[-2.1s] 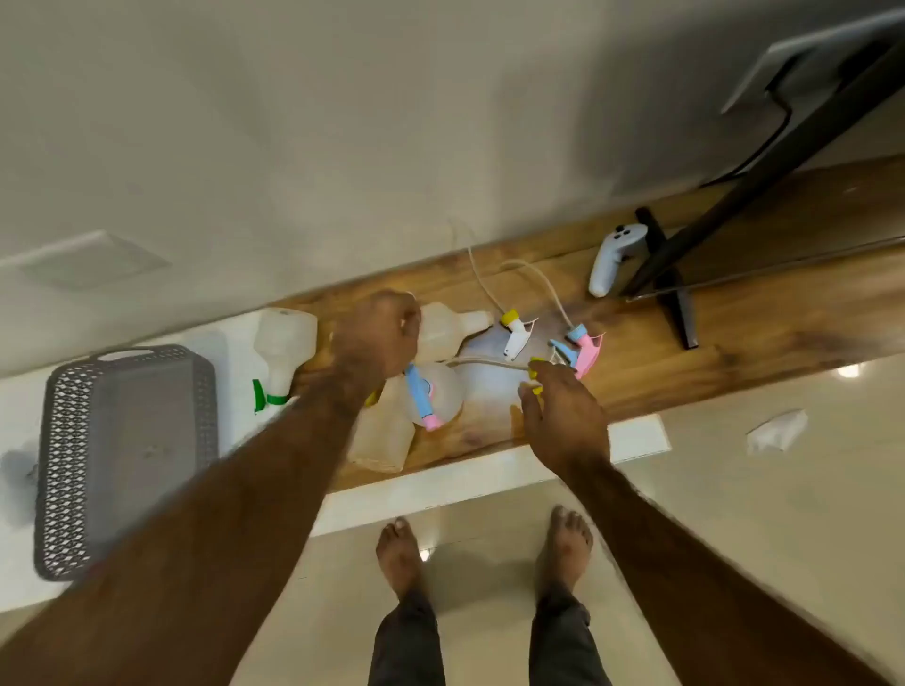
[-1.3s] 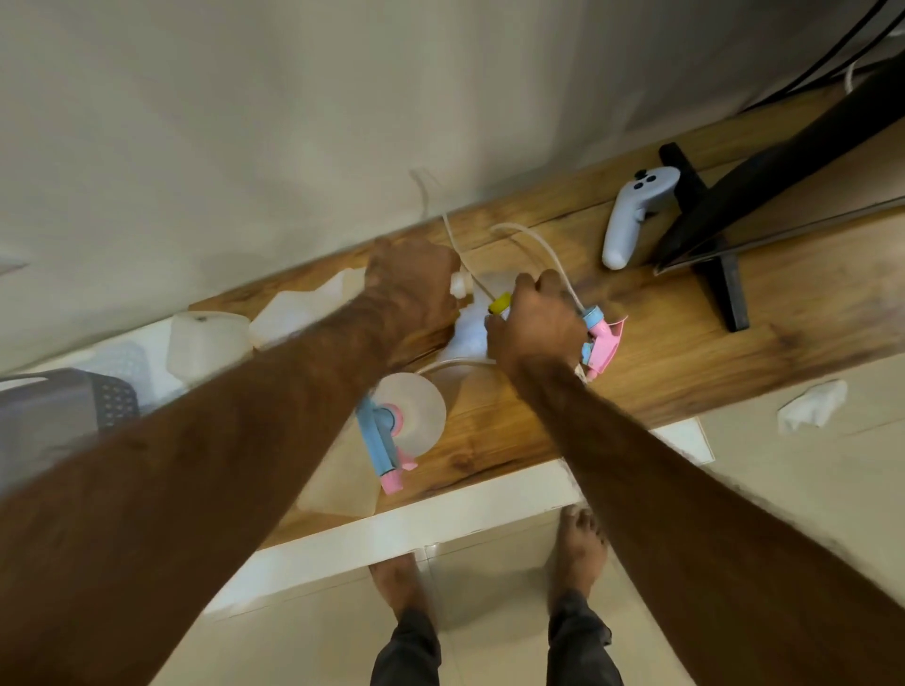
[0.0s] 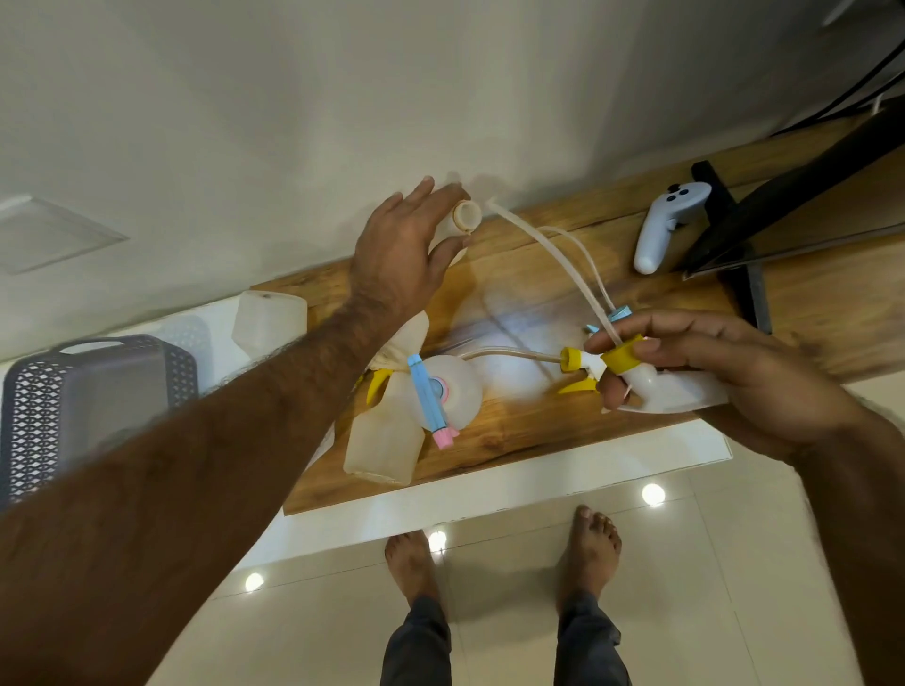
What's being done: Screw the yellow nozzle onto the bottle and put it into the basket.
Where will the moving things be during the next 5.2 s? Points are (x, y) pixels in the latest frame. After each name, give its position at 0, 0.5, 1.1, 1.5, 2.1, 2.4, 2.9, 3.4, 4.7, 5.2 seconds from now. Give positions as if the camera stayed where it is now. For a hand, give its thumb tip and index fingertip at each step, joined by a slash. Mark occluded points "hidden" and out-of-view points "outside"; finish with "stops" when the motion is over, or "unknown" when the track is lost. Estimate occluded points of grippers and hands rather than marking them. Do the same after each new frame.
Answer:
translucent plastic bottle: (451, 235) (456, 240) (476, 252) (520, 272) (519, 283) (526, 261) (500, 265) (494, 283) (498, 280) (485, 277)
white spray nozzle with yellow collar: (653, 382) (654, 399) (643, 373) (592, 264) (580, 267) (606, 208) (564, 204) (549, 226) (562, 227) (542, 226)
left hand: (462, 235)/(454, 194) (467, 241)/(460, 199) (477, 261)/(479, 223) (512, 279)/(517, 241) (527, 288)/(520, 248) (548, 264)/(535, 223) (522, 270)/(502, 242) (522, 286)/(504, 255) (526, 281)/(502, 260) (510, 278)/(492, 256)
right hand: (639, 355)/(593, 351) (635, 371)/(588, 368) (620, 344)/(595, 351) (562, 273)/(583, 242) (545, 279)/(558, 257) (562, 231)/(580, 227) (512, 209)/(534, 241) (525, 253)/(533, 248) (515, 243)/(537, 245) (498, 242)/(527, 252)

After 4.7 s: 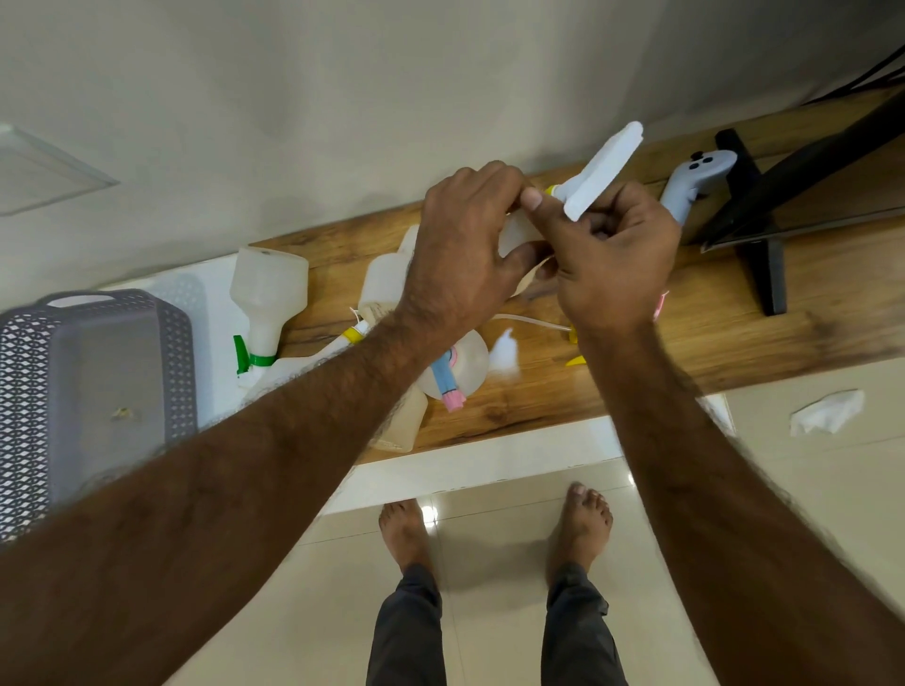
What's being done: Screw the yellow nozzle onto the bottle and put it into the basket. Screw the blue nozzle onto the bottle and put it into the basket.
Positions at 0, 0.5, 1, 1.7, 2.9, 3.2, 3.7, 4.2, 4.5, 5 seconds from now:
translucent plastic bottle: (518, 236) (512, 230) (483, 201) (110, 354) (73, 338) (62, 339) stops
white spray nozzle with yellow collar: (594, 175) (573, 170) (501, 120) outside outside outside hidden hidden hidden hidden
translucent plastic bottle: (386, 280) (386, 280) (386, 280) (386, 280) (386, 280) (386, 280) (386, 280) (411, 280) (420, 266) (386, 253)
blue-tipped spray nozzle with yellow trigger: (574, 344) (574, 344) (574, 344) (574, 344) (574, 344) (574, 344) (585, 341) (596, 338) (562, 337) hidden
left hand: (546, 239)/(520, 218) (529, 236)/(511, 212) (486, 203)/(468, 172) outside (6, 360)/outside (132, 359)/(124, 360) (422, 231)/(386, 230) (447, 236)/(420, 244) (466, 242)/(459, 219) (421, 243)/(416, 216)
right hand: (538, 196)/(560, 201) (521, 194)/(551, 206) (460, 158)/(491, 160) outside/(5, 395) (57, 371)/(52, 321) (142, 336)/(157, 307) (439, 218)/(459, 222) (587, 341)/(605, 315) (560, 345)/(565, 326) (526, 310)/(533, 316)

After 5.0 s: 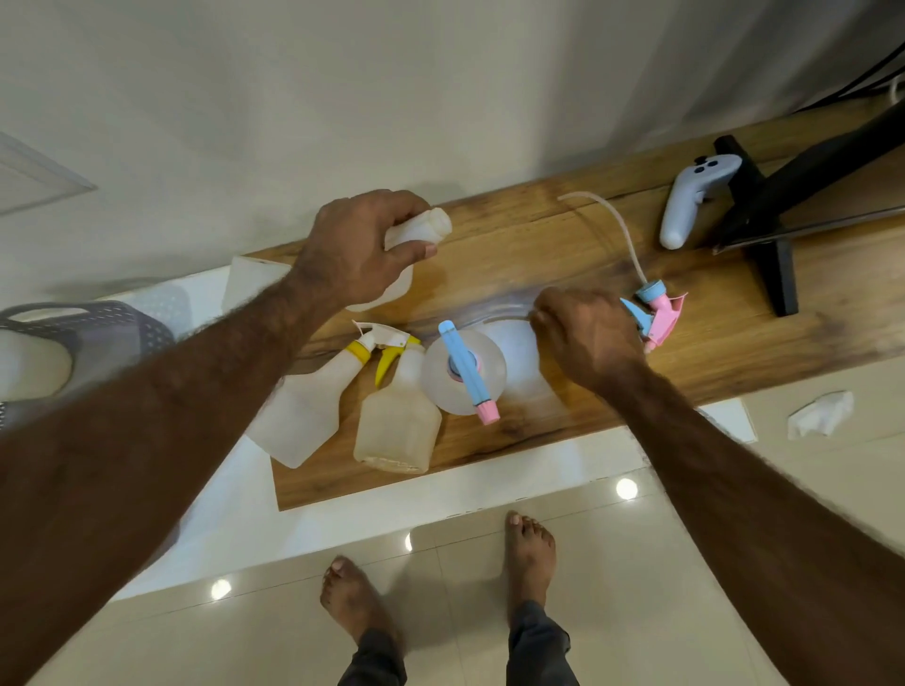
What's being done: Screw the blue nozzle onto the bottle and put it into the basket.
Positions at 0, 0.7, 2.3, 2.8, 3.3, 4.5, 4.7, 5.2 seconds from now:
translucent plastic bottle: (396, 257) (422, 257) (353, 268) (357, 282) (355, 280) (347, 326) (335, 328) (352, 342)
blue-tipped spray nozzle with yellow trigger: hidden hidden (363, 185) (370, 213) (382, 211) (280, 175) (313, 185) (335, 226)
left hand: (437, 245)/(428, 219) (450, 263)/(442, 228) (373, 245)/(357, 219) (386, 260)/(369, 232) (386, 260)/(362, 230) (380, 250)/(346, 222) (387, 268)/(344, 245) (411, 300)/(364, 271)
right hand: (542, 316)/(547, 322) (535, 235)/(532, 243) (396, 190)/(357, 151) (367, 225)/(395, 220) (347, 215)/(410, 217) (311, 218)/(374, 222) (335, 253)/(384, 192) (340, 288)/(385, 245)

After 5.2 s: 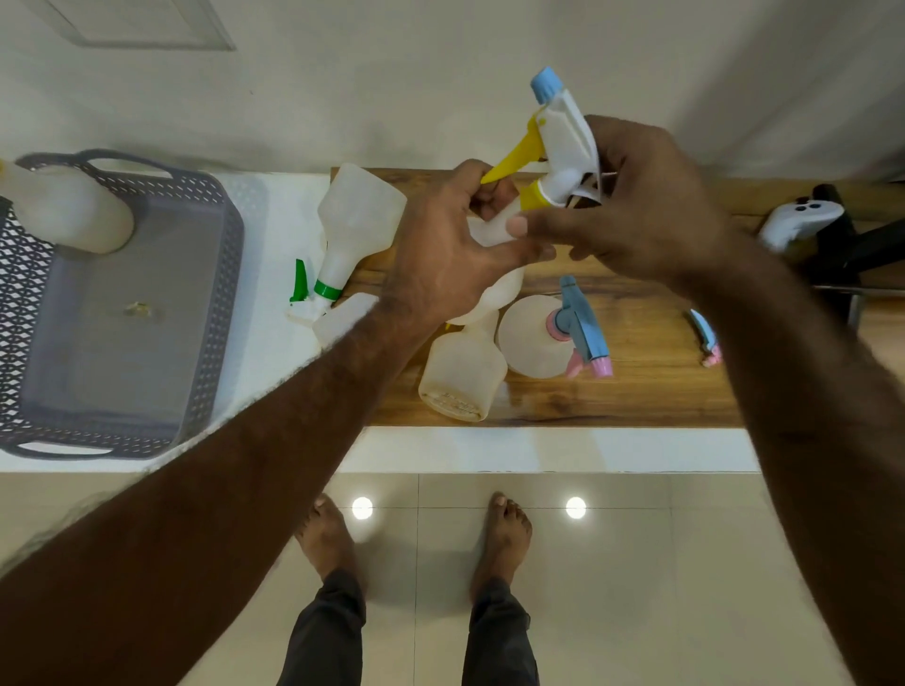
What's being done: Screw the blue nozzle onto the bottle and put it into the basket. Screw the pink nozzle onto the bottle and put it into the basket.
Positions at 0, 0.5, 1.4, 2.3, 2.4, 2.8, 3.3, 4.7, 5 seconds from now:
translucent plastic bottle: (495, 266) (492, 252) (172, 213) (153, 224) stops
blue-tipped spray nozzle with yellow trigger: (563, 137) (559, 126) (128, 95) (115, 169) (114, 172) (93, 162) (91, 179) stops
translucent plastic bottle: (462, 371) (462, 371) (462, 371) (462, 371) (462, 371) (462, 371) (462, 371) (456, 351) (515, 265)
pink spray nozzle with blue trigger: (708, 347) (708, 347) (708, 347) (708, 347) (708, 347) (708, 347) hidden (698, 319) (688, 318)
left hand: (550, 245)/(504, 205) (541, 230)/(494, 185) (177, 188)/(132, 174) (133, 212)/(95, 212) (134, 206)/(96, 207) (126, 168)/(91, 192) (344, 276)/(317, 267) (500, 269)/(458, 270) (543, 206)/(507, 189)
right hand: (510, 208)/(542, 183) (488, 176)/(534, 175) (98, 172)/(139, 158) (105, 235)/(101, 220) (104, 220)/(122, 209) (180, 249)/(179, 182) (528, 176)/(532, 164) (669, 320)/(712, 318) (674, 296)/(697, 293)

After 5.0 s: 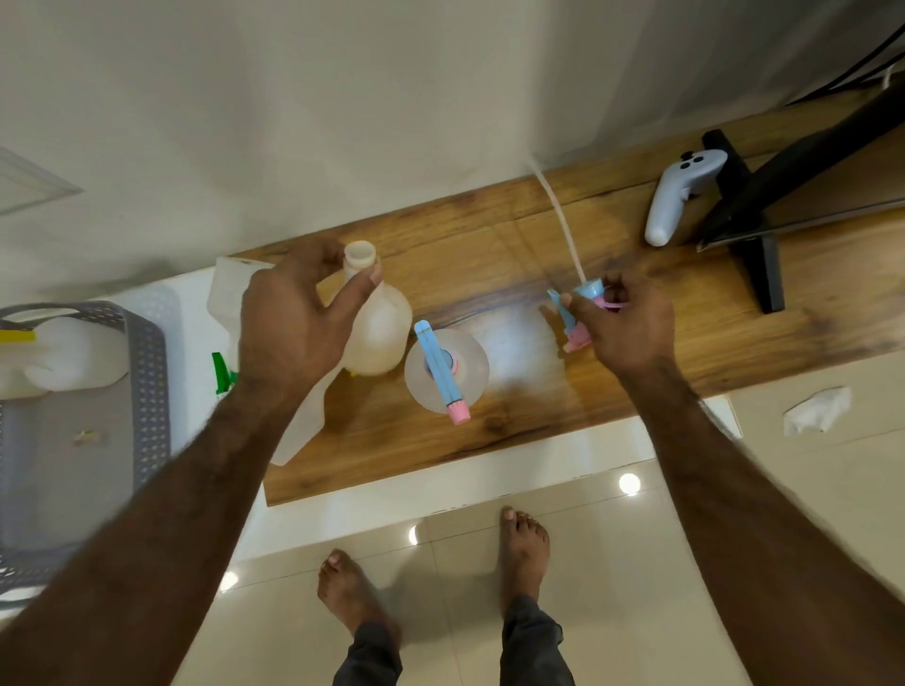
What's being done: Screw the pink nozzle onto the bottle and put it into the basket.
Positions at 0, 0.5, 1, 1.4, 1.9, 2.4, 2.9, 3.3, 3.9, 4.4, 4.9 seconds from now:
translucent plastic bottle: (373, 322) (429, 263) (422, 268) (430, 271) (420, 274) stops
pink spray nozzle with blue trigger: (587, 314) (679, 280) (634, 281) (556, 289) (419, 219) (391, 229) (373, 236) stops
left hand: (377, 262)/(348, 251) (448, 240)/(419, 224) (436, 242)/(408, 221) (448, 250)/(421, 227) (429, 263)/(416, 224) (427, 265)/(408, 241) stops
right hand: (567, 296)/(595, 283) (606, 252)/(620, 230) (584, 248)/(593, 220) (500, 281)/(527, 271) (420, 228)/(429, 210) (421, 275)/(398, 237) (393, 247)/(391, 224) (399, 252)/(407, 234) (401, 256)/(410, 235) (400, 257)/(425, 233) (405, 253)/(411, 223)

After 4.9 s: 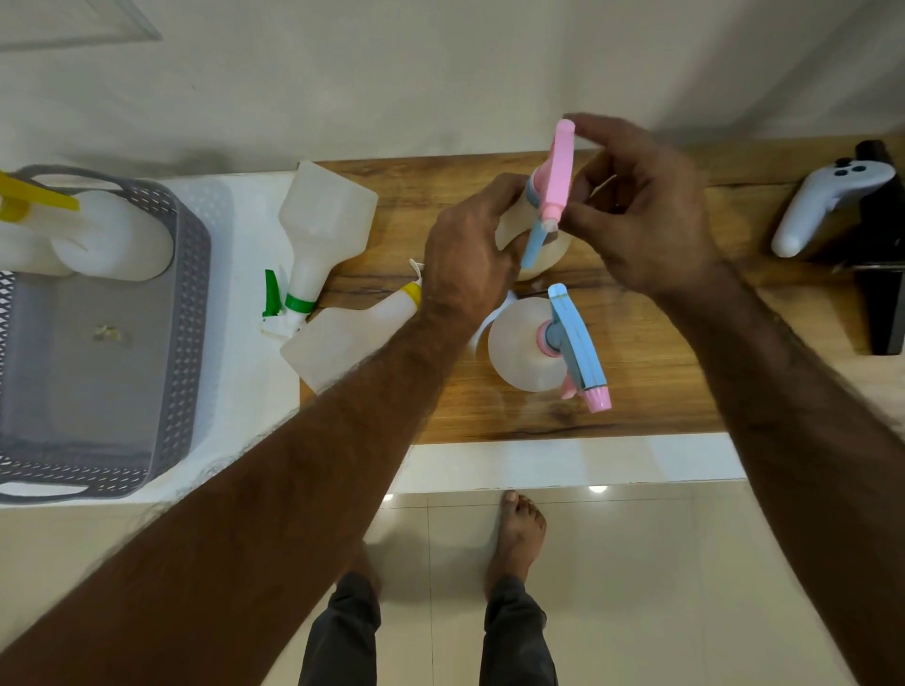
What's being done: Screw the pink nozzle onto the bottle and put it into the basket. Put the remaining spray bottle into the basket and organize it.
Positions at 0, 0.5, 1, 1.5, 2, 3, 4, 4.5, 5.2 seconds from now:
translucent plastic bottle: (532, 236) (532, 241) (530, 239) (531, 241) (543, 250) outside (19, 308) stops
pink spray nozzle with blue trigger: (556, 174) (553, 175) (554, 173) (554, 176) (551, 170) outside outside stops
spray bottle with yellow tip and trigger: (335, 342) (335, 342) (335, 342) (335, 342) (335, 342) (335, 342) (335, 342) (346, 342) (3, 348)
left hand: (542, 227)/(524, 182) (540, 227)/(522, 186) (534, 233)/(520, 183) (536, 226)/(520, 182) (538, 228)/(516, 191) outside (214, 353)/(212, 341) (342, 316)/(327, 295) (22, 376)/outside
right hand: (543, 200)/(551, 166) (542, 206)/(555, 187) (530, 209)/(554, 169) (533, 209)/(538, 179) (533, 202)/(541, 183) outside (280, 348)/(278, 348) (350, 342)/(356, 359) (39, 384)/(39, 302)

